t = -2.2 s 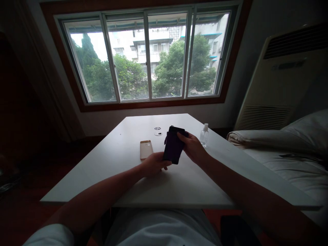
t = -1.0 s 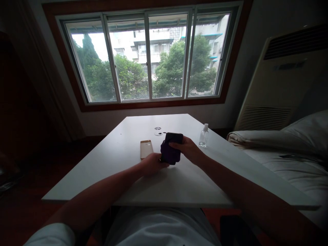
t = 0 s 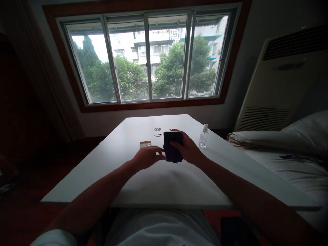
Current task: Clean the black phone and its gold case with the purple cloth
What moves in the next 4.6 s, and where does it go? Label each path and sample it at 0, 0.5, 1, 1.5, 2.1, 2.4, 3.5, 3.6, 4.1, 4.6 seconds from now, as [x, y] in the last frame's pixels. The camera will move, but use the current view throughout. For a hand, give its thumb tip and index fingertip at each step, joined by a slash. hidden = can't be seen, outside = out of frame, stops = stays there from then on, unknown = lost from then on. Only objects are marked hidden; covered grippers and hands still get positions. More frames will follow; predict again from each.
smartphone with black screen and pale back: [169, 148] [166, 148] [162, 153] [162, 152] [162, 152] [164, 152] [166, 152] [166, 153] [164, 155] [164, 156]
purple cloth: [170, 156] [169, 159] [167, 158] [165, 158] [166, 157] [169, 155] [179, 156] [180, 157] [178, 157] [174, 158]
left hand: [166, 157]/[165, 154] [158, 148]/[158, 143] [163, 155]/[162, 148] [163, 155]/[159, 154] [162, 155]/[155, 156] [159, 154]/[151, 156] [158, 155]/[152, 156] [157, 155]/[151, 156] [158, 158]/[152, 158] [158, 159]/[156, 158]

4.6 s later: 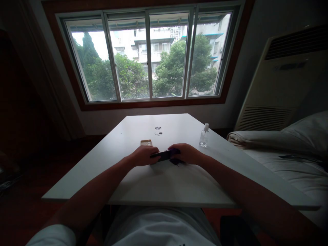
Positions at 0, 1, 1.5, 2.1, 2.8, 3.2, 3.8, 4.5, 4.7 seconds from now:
smartphone with black screen and pale back: [165, 155] [165, 146] [165, 145] [165, 144] [164, 151] stops
purple cloth: [175, 157] [174, 143] [175, 142] [175, 142] [164, 146] stops
left hand: [159, 157]/[157, 157] [162, 158]/[157, 142] [163, 157]/[160, 142] [162, 157]/[154, 146] [164, 159]/[155, 147] stops
right hand: [173, 157]/[168, 150] [176, 143]/[171, 139] [179, 142]/[173, 138] [179, 142]/[172, 138] [172, 151]/[161, 146] [172, 152]/[162, 148] stops

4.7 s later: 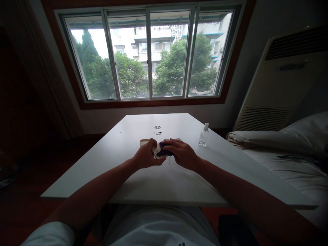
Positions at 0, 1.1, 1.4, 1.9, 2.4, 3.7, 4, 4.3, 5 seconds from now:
right hand: [172, 151]/[162, 149] [170, 150]/[164, 141] [169, 150]/[163, 143] [171, 152]/[160, 147] [170, 153]/[160, 149] [172, 150]/[163, 146] [172, 152]/[159, 148] [171, 151]/[161, 150] [171, 151]/[165, 149]

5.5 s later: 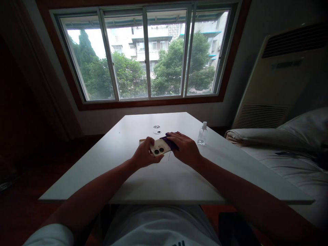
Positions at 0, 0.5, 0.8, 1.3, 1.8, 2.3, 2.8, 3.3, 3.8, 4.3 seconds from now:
purple cloth: [171, 142] [170, 139] [171, 138] [174, 139] [179, 141] stops
left hand: [161, 157]/[153, 145] [162, 157]/[153, 145] [162, 157]/[153, 145] [160, 150]/[151, 144] [158, 148]/[150, 144] [157, 151]/[150, 143] [159, 152]/[163, 141] [159, 151]/[162, 143] [160, 152]/[158, 145] [159, 153]/[155, 144]
right hand: [171, 145]/[166, 138] [173, 143]/[166, 132] [175, 141]/[168, 130] [176, 140]/[170, 132] [177, 139]/[174, 133] [176, 141]/[174, 132] [178, 140]/[175, 132] stops

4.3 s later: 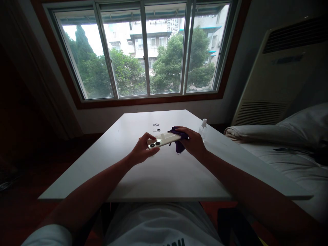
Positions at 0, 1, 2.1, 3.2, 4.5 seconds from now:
smartphone with black screen and pale back: [166, 139] [165, 142] [163, 145] [170, 145] [169, 143]
purple cloth: [180, 139] [169, 140] [165, 147] stops
left hand: [159, 150]/[154, 141] [163, 152]/[157, 142] [163, 151]/[158, 144] [164, 159]/[163, 138] [148, 131]/[161, 136]
right hand: [180, 137]/[176, 129] [173, 142]/[165, 138] [169, 150]/[161, 146] [167, 152]/[153, 149] [163, 155]/[153, 151]

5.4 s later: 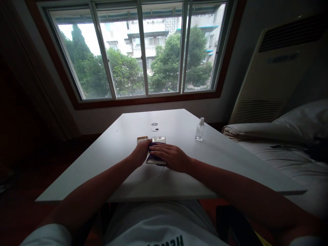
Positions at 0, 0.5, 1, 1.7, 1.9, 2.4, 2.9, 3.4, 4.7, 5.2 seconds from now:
smartphone with black screen and pale back: [157, 150] [157, 146] [156, 146] [153, 141] [153, 141] [152, 145] [156, 150] [161, 156] [166, 140] [165, 150]
purple cloth: [156, 150] [160, 146] [161, 147] [164, 147] [163, 146] [161, 150] [166, 157] [170, 159] [172, 142] [174, 145]
right hand: [159, 159]/[150, 153] [163, 153]/[156, 148] [163, 154]/[156, 148] [165, 147]/[156, 141] [168, 147]/[157, 138] [163, 162]/[156, 138] [160, 144]/[154, 138] [163, 140]/[162, 134] [179, 127]/[179, 121] [172, 134]/[167, 127]

